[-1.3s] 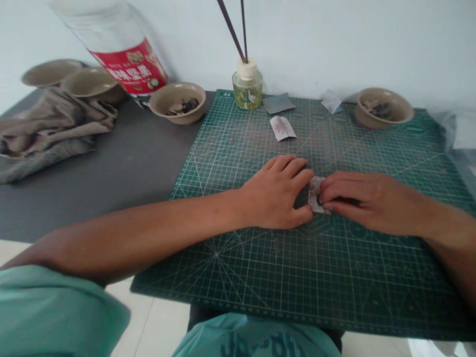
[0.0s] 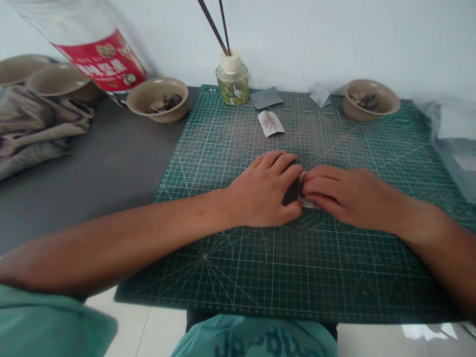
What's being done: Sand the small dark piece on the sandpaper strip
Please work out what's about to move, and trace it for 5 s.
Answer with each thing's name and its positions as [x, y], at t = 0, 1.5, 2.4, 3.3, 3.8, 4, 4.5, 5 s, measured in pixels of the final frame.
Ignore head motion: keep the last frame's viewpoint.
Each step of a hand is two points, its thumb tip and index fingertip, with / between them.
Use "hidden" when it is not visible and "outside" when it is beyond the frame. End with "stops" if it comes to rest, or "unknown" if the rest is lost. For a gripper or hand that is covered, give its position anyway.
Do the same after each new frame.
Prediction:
small dark flat piece: [303, 188] [310, 197] [309, 171] [314, 191] [304, 178] [313, 198] [307, 173] [312, 198]
right hand: [314, 193]/[306, 196] [314, 200]/[311, 204] [318, 179]/[313, 184] [315, 194]/[314, 202] [316, 186]/[311, 191] [315, 199]/[316, 205] [319, 181]/[312, 186] [313, 199]/[314, 203]

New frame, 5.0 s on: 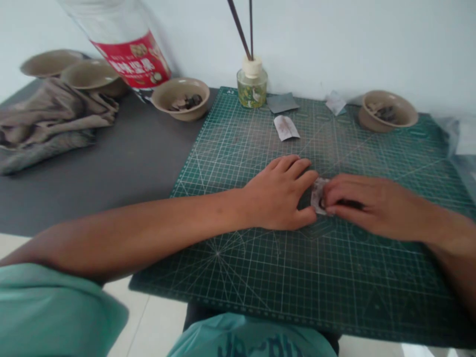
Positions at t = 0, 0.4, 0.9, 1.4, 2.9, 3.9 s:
small dark flat piece: [324, 203] [318, 194] [325, 175] [340, 165] [332, 196] [337, 194]
left hand: [313, 207]/[315, 177] [313, 207]/[314, 178] [311, 205]/[315, 176] [326, 209]/[321, 168] [340, 221]/[360, 197] [337, 185]/[349, 190]
right hand: [325, 204]/[325, 208] [325, 195]/[321, 200] [330, 188]/[327, 191] [340, 164]/[345, 170] unknown

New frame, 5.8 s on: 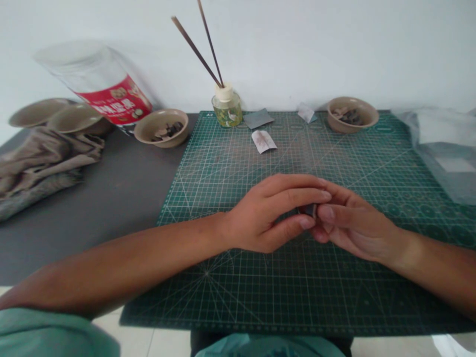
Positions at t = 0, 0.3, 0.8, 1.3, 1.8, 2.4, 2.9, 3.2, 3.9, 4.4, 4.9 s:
small dark flat piece: [309, 210] [310, 208] [308, 198] [309, 206] [314, 205] [320, 178] [300, 196] [299, 197] [305, 200] [302, 203] [303, 192]
left hand: [313, 234]/[335, 205] [308, 229]/[331, 201] [308, 217]/[316, 193] [319, 228]/[318, 200] [317, 231]/[319, 202] [300, 194]/[304, 176] [305, 214]/[300, 189] [302, 214]/[302, 187] [299, 214]/[300, 189] stops

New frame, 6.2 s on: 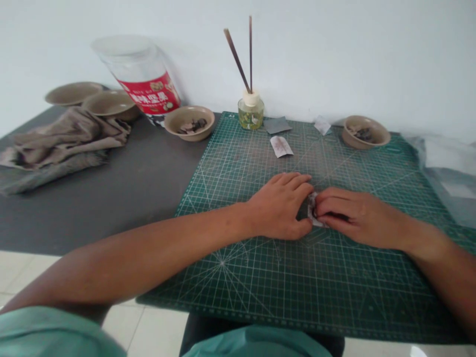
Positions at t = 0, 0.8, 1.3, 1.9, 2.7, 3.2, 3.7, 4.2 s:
small dark flat piece: [315, 211] [312, 200] [320, 207] [317, 198] [323, 206] [313, 210] [324, 203] [314, 206]
right hand: [320, 219]/[318, 224] [321, 211]/[314, 214] [322, 214]/[317, 220] [323, 209]/[319, 214] [323, 214]/[321, 216] [323, 213]/[319, 217] [322, 211]/[321, 214] [324, 209]/[321, 212]

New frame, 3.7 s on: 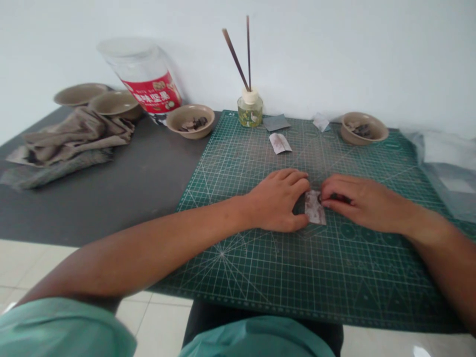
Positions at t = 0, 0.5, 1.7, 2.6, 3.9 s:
small dark flat piece: [321, 198] [311, 202] [320, 191] [310, 209] [320, 193]

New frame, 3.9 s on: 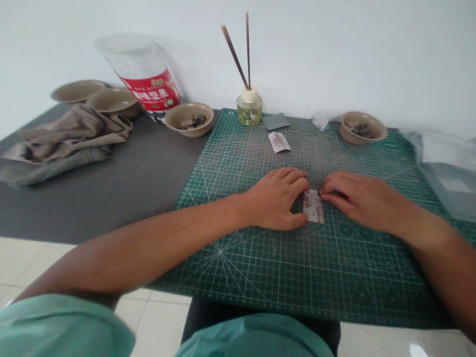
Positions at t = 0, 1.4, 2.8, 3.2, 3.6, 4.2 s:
small dark flat piece: [320, 192] [308, 206] [320, 206] [318, 205] [318, 205] [311, 198]
right hand: [323, 201]/[323, 203] [318, 209]/[316, 212] [321, 211]/[321, 215] [320, 209]/[318, 214] [320, 209]/[318, 212] [321, 205]/[315, 208]

